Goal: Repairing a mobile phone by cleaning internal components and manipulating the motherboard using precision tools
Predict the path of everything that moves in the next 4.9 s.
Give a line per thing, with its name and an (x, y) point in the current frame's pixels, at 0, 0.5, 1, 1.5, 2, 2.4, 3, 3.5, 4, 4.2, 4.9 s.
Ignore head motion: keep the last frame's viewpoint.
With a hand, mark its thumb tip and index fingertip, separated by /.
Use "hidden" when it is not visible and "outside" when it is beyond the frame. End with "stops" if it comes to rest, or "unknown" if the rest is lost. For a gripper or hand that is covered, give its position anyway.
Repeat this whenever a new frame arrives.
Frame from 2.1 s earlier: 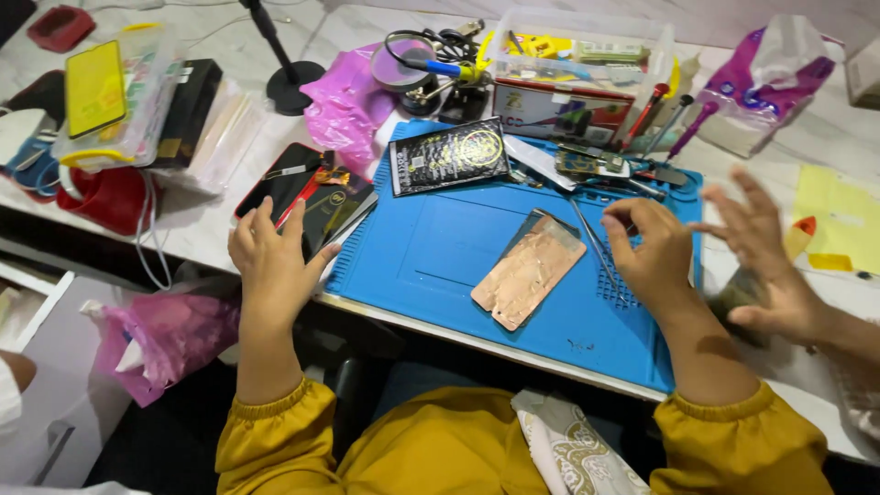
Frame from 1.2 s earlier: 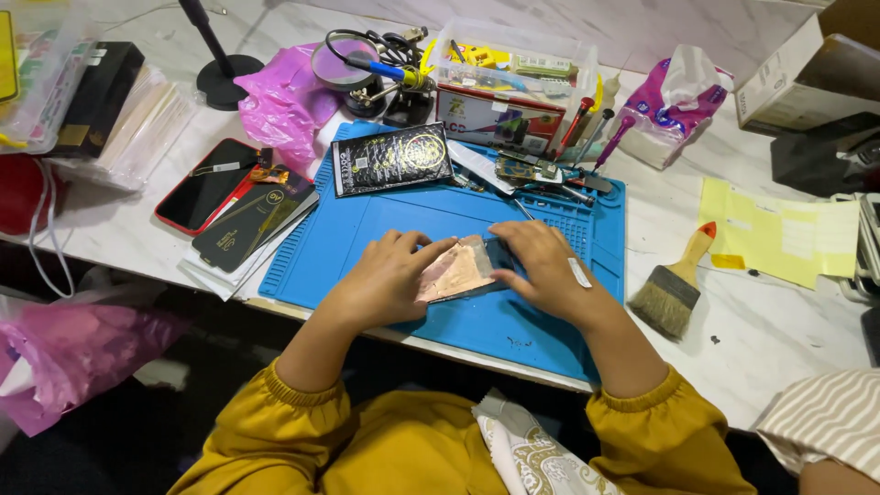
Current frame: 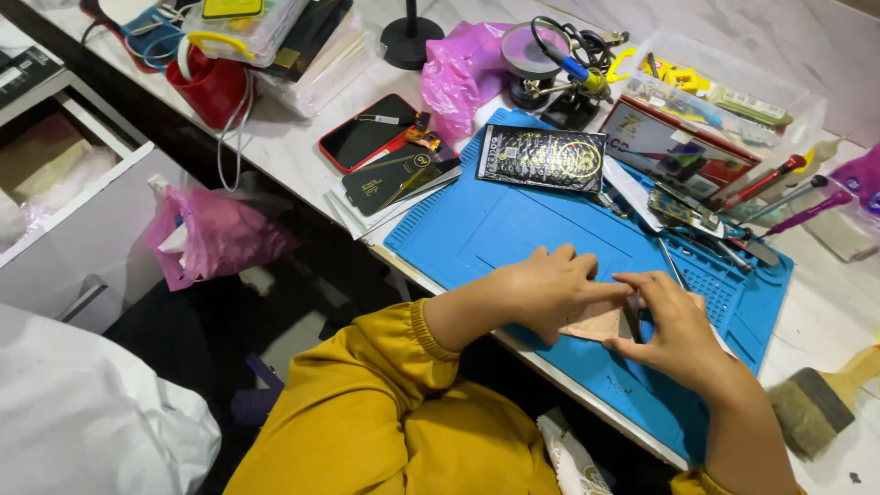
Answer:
copper-backed phone screen panel: (588, 315) (598, 316) (587, 276) (404, 172) (405, 174) (407, 169) (399, 181) (400, 182) (420, 168) (422, 157) (422, 157)
small white sticker: (722, 341) (723, 342) hidden hidden hidden (752, 341) (755, 345) (758, 344) (752, 335) (741, 327) hidden
left hand: (557, 334)/(627, 290) (558, 340)/(639, 282) (564, 297)/(630, 251) (405, 210)/(412, 155) (426, 201)/(413, 161) (433, 200)/(413, 140) (365, 259)/(351, 177) (358, 233)/(356, 199) (386, 228)/(382, 189) (386, 223)/(377, 166) (697, 373)/(694, 371)
right hand: (610, 345)/(613, 279) (603, 343)/(619, 273) (648, 308)/(677, 252) (664, 283)/(675, 259) (660, 285)/(665, 266) (655, 286)/(660, 266) (656, 289)/(658, 270) (660, 284)/(665, 267) (658, 277)/(661, 266) (655, 373)/(645, 370) (648, 420)/(625, 387)

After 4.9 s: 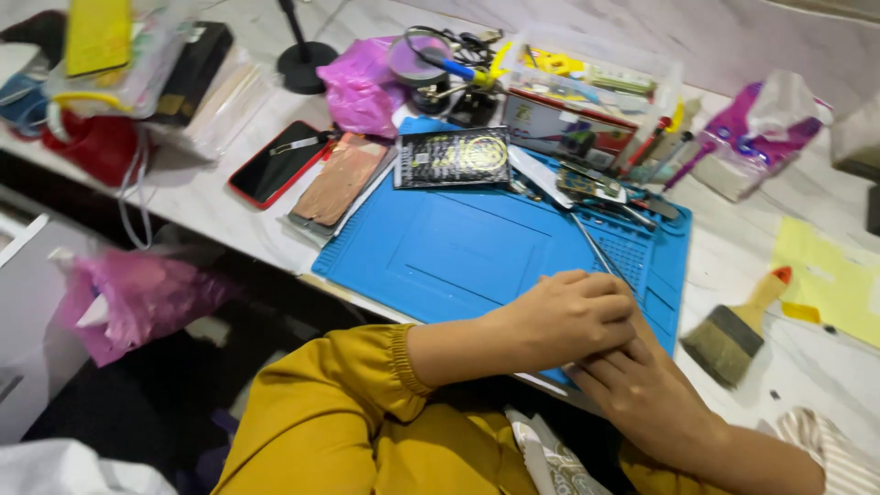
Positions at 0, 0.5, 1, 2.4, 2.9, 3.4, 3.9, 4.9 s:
left hand: (618, 336)/(615, 335) (550, 241)/(560, 248) (291, 154)/(289, 159) (287, 70)/(312, 62) (298, 63)/(302, 59) (292, 77)/(306, 71) (293, 93)/(303, 82) (559, 136)/(580, 104)
right hand: (592, 388)/(566, 362) (582, 383)/(582, 371) (541, 302)/(543, 295) (543, 287)/(542, 279) (549, 281)/(541, 274) (550, 285)/(554, 289) (548, 286)/(550, 286) (589, 256)/(589, 256)

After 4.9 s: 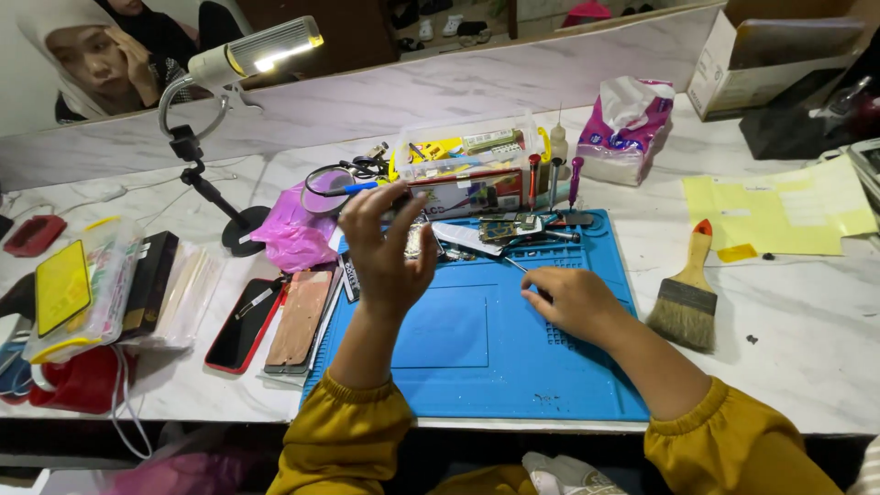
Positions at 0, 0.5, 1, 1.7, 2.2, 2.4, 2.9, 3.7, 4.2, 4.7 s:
phone motherboard: (510, 227) (510, 227) (510, 227) (498, 229) (498, 230) (494, 228) (506, 228) (509, 222) (491, 232) (472, 241)
long metal tweezers: (518, 267) (518, 267) (518, 267) (518, 267) (518, 267) (518, 267) (518, 267) (518, 267) (518, 267) (545, 283)
left hand: (428, 223)/(429, 197) (439, 242)/(441, 224) (448, 249)/(448, 233) (449, 249)/(452, 235) (446, 246)/(450, 233) (444, 243)/(448, 229) (448, 246)/(455, 232) (451, 245)/(457, 232) (466, 245)/(463, 223) (447, 231)/(450, 224)
right hand: (526, 290)/(527, 289) (540, 270)/(540, 262) (530, 266)/(527, 249) (527, 241)/(508, 231) (523, 236)/(520, 232) (529, 230)/(519, 230) (544, 224)/(529, 217) (531, 216)/(530, 216) (519, 223)/(520, 217) (512, 249)/(512, 247)

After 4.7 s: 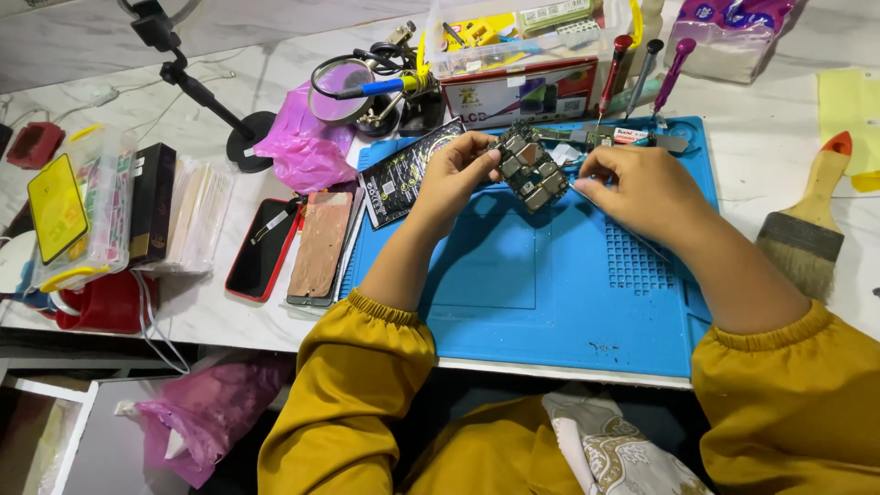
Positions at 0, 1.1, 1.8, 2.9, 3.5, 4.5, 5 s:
long metal tweezers: (626, 227) (654, 111) (736, 130) (732, 110) (769, 100) (732, 119) (729, 138)
right hand: (585, 180)/(584, 177) (617, 142)/(633, 118) (702, 167)/(707, 156) (683, 128)/(704, 117) (724, 112)/(743, 103) (685, 136)/(697, 126) (685, 154)/(693, 151)

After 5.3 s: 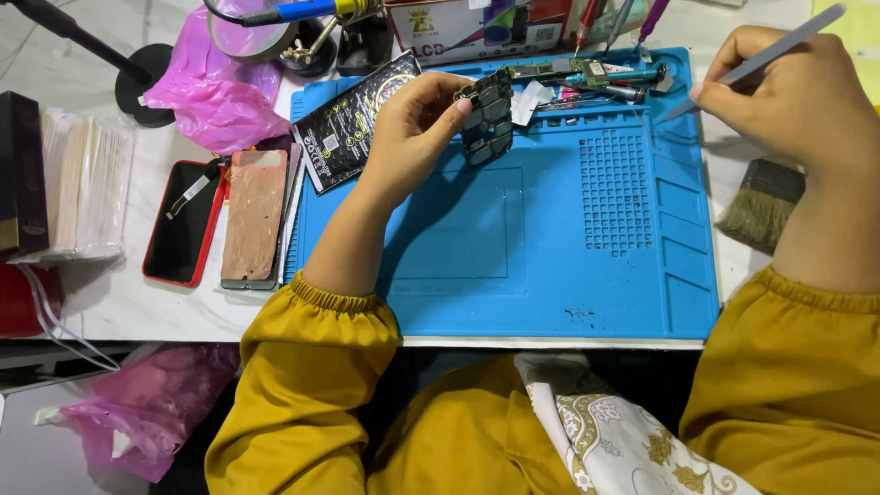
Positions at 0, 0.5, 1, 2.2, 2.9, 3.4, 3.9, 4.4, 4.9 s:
phone motherboard: (485, 120) (486, 117) (486, 118) (485, 118) (488, 124) (469, 92) (475, 117) (482, 122) (488, 122)
long metal tweezers: (752, 63) (714, 92) (675, 94) (693, 55) (687, 64) (656, 100) (672, 109) (663, 120) (673, 130)
left hand: (468, 104)/(471, 94) (466, 100)/(472, 92) (466, 103)/(471, 92) (467, 104)/(472, 92) (463, 104)/(474, 92) (438, 97)/(449, 70) (457, 101)/(472, 88) (464, 103)/(479, 92) (468, 102)/(486, 90)
right hand: (701, 90)/(717, 92) (669, 126)/(669, 114) (633, 120)/(638, 115) (637, 68)/(653, 65) (633, 84)/(646, 67) (601, 136)/(602, 121) (637, 144)/(626, 143) (635, 152)/(623, 156) (643, 166)/(631, 162)

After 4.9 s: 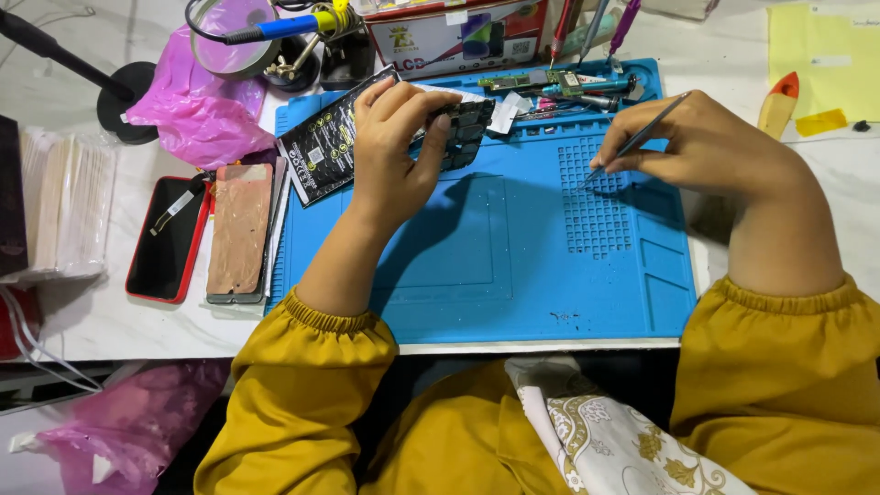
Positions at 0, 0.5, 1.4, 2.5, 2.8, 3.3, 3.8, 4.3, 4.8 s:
long metal tweezers: (638, 138) (638, 137) (639, 99) (622, 104) (626, 89) (631, 106) (623, 114) (560, 163) (584, 150)
right hand: (612, 172)/(602, 169) (617, 166)/(603, 167) (603, 124)/(599, 115) (591, 137)/(587, 142) (585, 113)/(582, 105) (593, 138)/(584, 141) (598, 143)/(582, 153) (564, 164)/(572, 166) (575, 170)/(576, 164)

